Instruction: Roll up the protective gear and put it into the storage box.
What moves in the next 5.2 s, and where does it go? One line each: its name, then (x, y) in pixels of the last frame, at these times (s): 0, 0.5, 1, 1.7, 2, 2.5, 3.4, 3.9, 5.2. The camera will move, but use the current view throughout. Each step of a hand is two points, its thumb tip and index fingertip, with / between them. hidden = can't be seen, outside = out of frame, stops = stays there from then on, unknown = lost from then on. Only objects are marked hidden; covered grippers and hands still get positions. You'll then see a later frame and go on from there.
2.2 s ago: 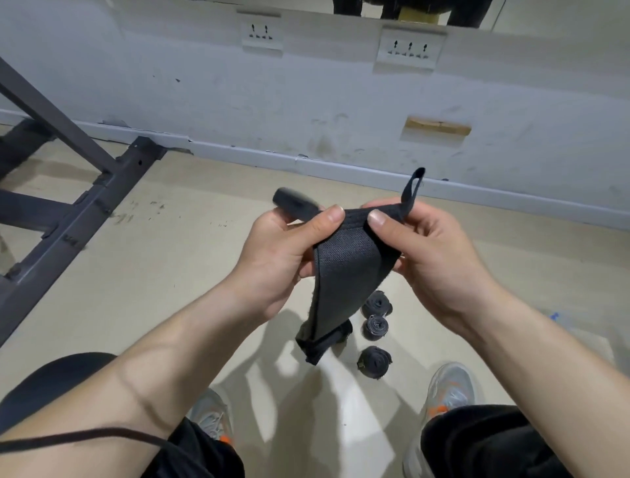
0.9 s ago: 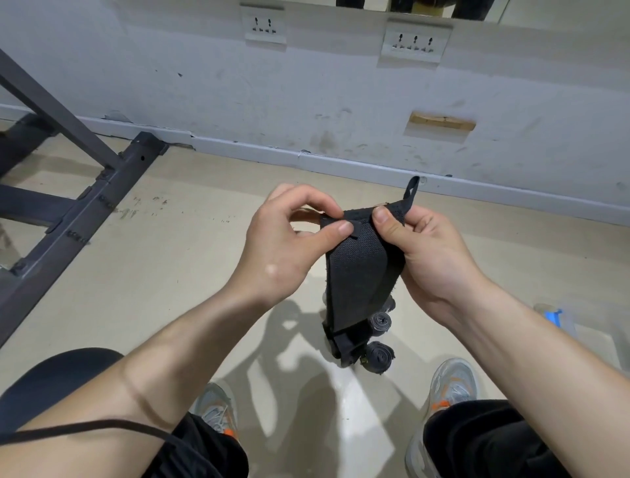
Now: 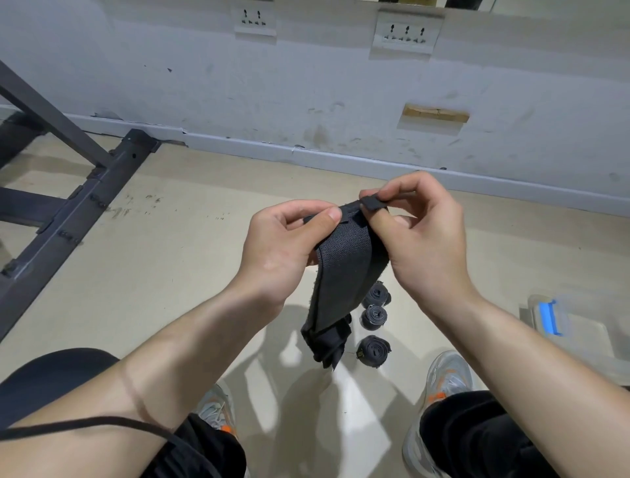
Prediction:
black XTEP wrap strap: (346, 264) (331, 270) (334, 275) (330, 270) (332, 271) (334, 279) (332, 269) (330, 275) (331, 268)
left hand: (332, 214)/(337, 216) (317, 214)/(320, 214) (334, 230)/(328, 224) (334, 233)/(329, 216) (330, 230)/(324, 217) (334, 241)/(333, 226) (327, 240)/(322, 219) (326, 223)/(332, 226) (332, 234)/(320, 224)
right hand: (365, 206)/(380, 200) (347, 219)/(342, 206) (345, 225)/(357, 202) (339, 214)/(335, 225) (340, 219)/(335, 215) (339, 232)/(336, 224) (346, 209)/(337, 224) (339, 228)/(336, 222) (345, 212)/(343, 215)

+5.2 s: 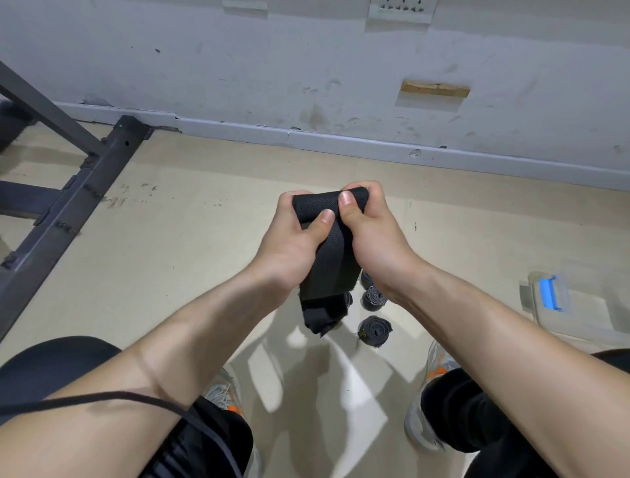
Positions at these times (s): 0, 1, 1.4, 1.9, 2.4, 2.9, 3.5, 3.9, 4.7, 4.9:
left hand: (330, 212)/(318, 202) (324, 185)/(337, 209) (325, 215)/(325, 195) (328, 206)/(337, 215) (327, 218)/(315, 198) (322, 190)/(334, 209) (328, 209)/(326, 207) (323, 206)/(323, 205) (332, 209)/(321, 195) (330, 213)/(322, 195)
right hand: (343, 189)/(341, 192) (338, 198)/(340, 193) (339, 183)/(330, 198) (339, 200)/(340, 191) (343, 187)/(334, 204) (335, 200)/(333, 195) (340, 192)/(334, 199) (334, 195)/(332, 195) (335, 185)/(329, 198) (333, 193)/(333, 200)

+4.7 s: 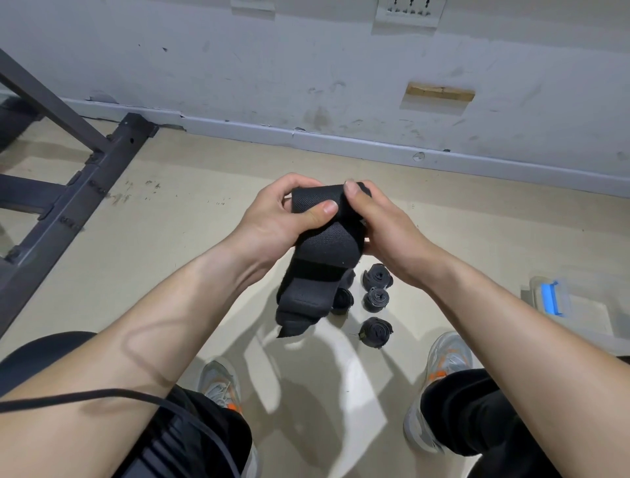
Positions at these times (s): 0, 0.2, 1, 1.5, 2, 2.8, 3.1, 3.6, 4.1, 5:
black XTEP wrap strap: (325, 239) (335, 236) (338, 250) (339, 241) (333, 253) (332, 254) (339, 253) (331, 250) (338, 240) (333, 231)
left hand: (337, 208)/(326, 194) (335, 212)/(328, 195) (333, 208)/(326, 186) (333, 185)/(341, 201) (329, 208)/(322, 187) (334, 216)/(326, 193) (338, 193)/(343, 208) (335, 215)/(328, 193) (338, 204)/(336, 202) (333, 199)/(330, 188)
right hand: (341, 184)/(334, 198) (339, 193)/(338, 200) (350, 179)/(326, 197) (347, 194)/(336, 197) (352, 179)/(324, 196) (343, 188)/(337, 200) (344, 197)/(342, 189) (346, 187)/(334, 197) (342, 198)/(343, 184) (336, 195)/(338, 187)

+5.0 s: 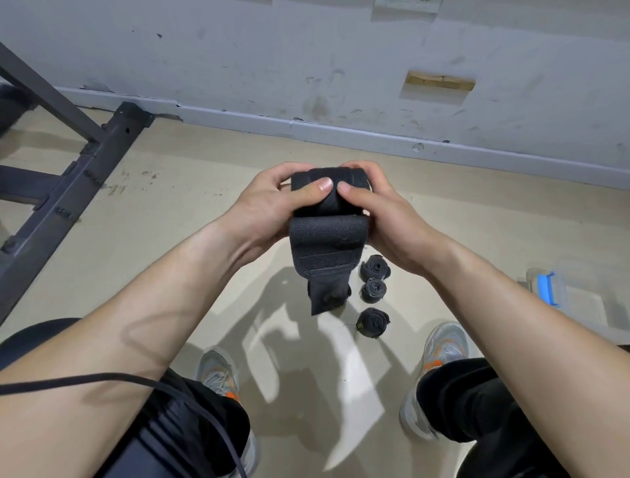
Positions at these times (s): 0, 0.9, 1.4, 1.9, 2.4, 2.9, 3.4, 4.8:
black XTEP wrap strap: (330, 219) (308, 198) (308, 192) (333, 203) (340, 225) (336, 232) (328, 213) (309, 194)
left hand: (330, 186)/(327, 176) (296, 154)/(305, 170) (300, 154)/(275, 141) (334, 195)/(320, 159) (340, 194)/(337, 182) (338, 188)/(337, 177) (330, 166)/(315, 175) (309, 178)/(288, 161)
right hand: (333, 182)/(335, 174) (333, 192)/(341, 189) (330, 199)/(337, 219) (375, 156)/(348, 171) (349, 166)/(331, 186) (345, 180)/(335, 199) (335, 197)/(348, 189) (346, 216)/(346, 224)

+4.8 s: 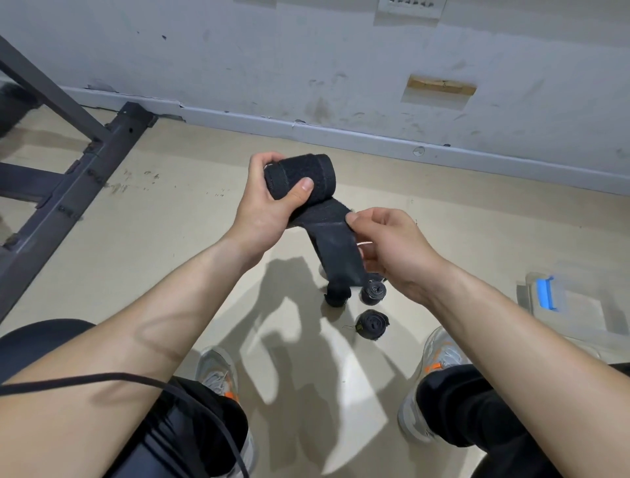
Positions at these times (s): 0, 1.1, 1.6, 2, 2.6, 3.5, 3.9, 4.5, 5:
black XTEP wrap strap: (310, 195) (337, 220) (340, 217) (340, 224) (354, 232) (306, 196) (310, 200) (355, 219) (340, 226)
left hand: (311, 179)/(290, 162) (327, 232)/(342, 190) (350, 209)/(340, 199) (347, 233)/(343, 216) (366, 258)/(339, 208) (297, 181)/(302, 181) (300, 181)/(305, 187) (347, 205)/(350, 202) (340, 195)/(335, 211)
right hand: (347, 217)/(347, 225) (351, 207)/(352, 207) (357, 199)/(356, 200) (354, 203)/(364, 213) (356, 210)/(364, 217) (388, 246)/(341, 213) (349, 226)/(339, 225) (362, 195)/(367, 196) (342, 203)/(353, 184)

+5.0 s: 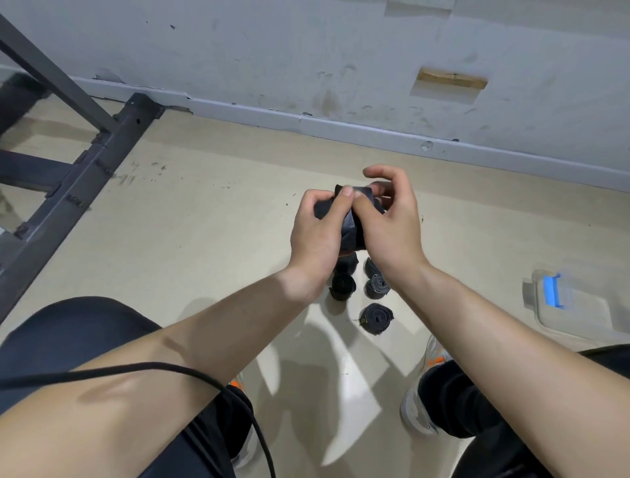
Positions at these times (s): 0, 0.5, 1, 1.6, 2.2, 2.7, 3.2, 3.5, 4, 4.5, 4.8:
black XTEP wrap strap: (349, 217) (346, 221) (354, 230) (421, 282) (444, 328) (496, 314) (529, 298) (482, 280) (482, 266) (454, 274) (448, 282)
rolled black wrap: (375, 318) (375, 318) (375, 318) (375, 318) (375, 318) (393, 318) (464, 283) (449, 251) (452, 240) (438, 264) (434, 269)
clear storage box with blue latches: (588, 300) (588, 300) (588, 300) (588, 300) (588, 300) (588, 300) (603, 300) (533, 273) (475, 262) stops
left hand: (351, 186)/(344, 202) (350, 190)/(345, 201) (350, 200)/(350, 212) (420, 242)/(419, 258) (403, 316)/(395, 300) (398, 324)/(407, 308) (473, 292)/(473, 269) (465, 259)/(461, 236) (463, 253)/(465, 225) (442, 255)/(445, 251) (437, 257)/(438, 259)
right hand: (352, 194)/(364, 175) (353, 188)/(347, 215) (368, 205)/(371, 222) (438, 250)/(414, 267) (446, 314)/(451, 321) (493, 307)/(507, 310) (525, 293)/(537, 298) (481, 269)/(485, 280) (476, 262)/(495, 255) (446, 278)/(456, 270) (447, 282)/(454, 280)

